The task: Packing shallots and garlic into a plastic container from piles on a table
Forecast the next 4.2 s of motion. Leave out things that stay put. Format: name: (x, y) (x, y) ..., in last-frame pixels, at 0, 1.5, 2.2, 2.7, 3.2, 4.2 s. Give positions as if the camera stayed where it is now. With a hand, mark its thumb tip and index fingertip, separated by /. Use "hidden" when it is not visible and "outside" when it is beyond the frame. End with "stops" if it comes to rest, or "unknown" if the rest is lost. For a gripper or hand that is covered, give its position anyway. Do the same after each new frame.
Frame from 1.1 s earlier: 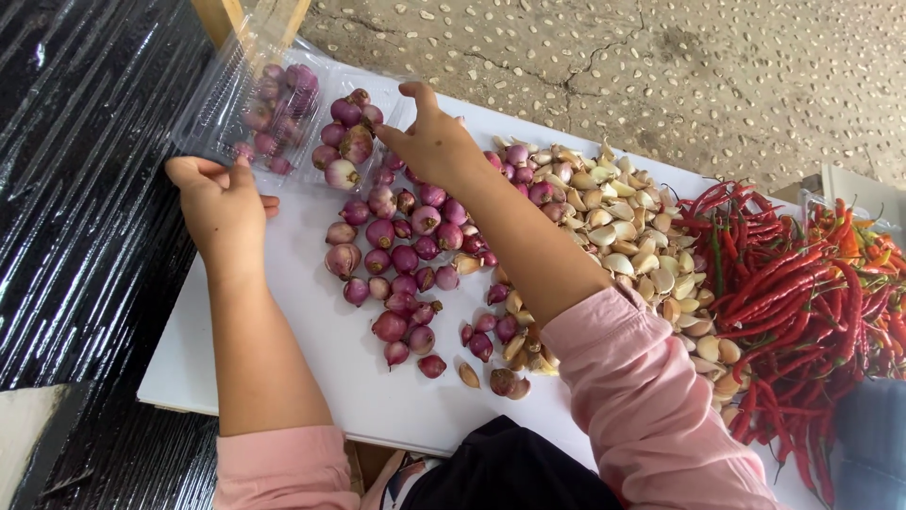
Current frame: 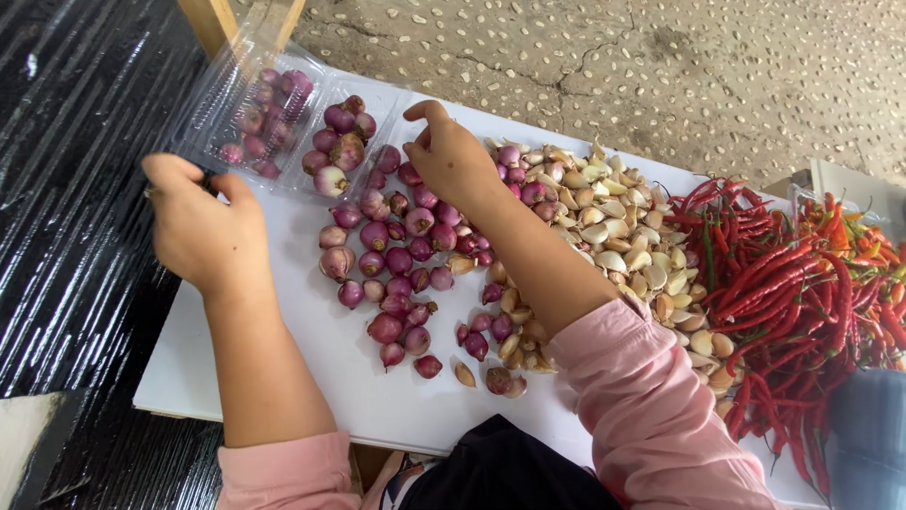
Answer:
large round purple shallot: (385, 327) (385, 327) (385, 327) (372, 336) (333, 330) (333, 330)
small pink shallot: (392, 354) (392, 354) (392, 354) (380, 361) (351, 384) (351, 384)
left hand: (212, 185)/(189, 179) (356, 192)/(340, 181) (343, 168)/(331, 165) (359, 190)/(347, 179) (378, 202)/(362, 187) (354, 162)/(352, 169)
right hand: (415, 146)/(411, 123) (387, 181)/(376, 178) (349, 198)/(365, 185) (355, 201)/(373, 207) (368, 232)/(380, 214) (405, 196)/(394, 188)

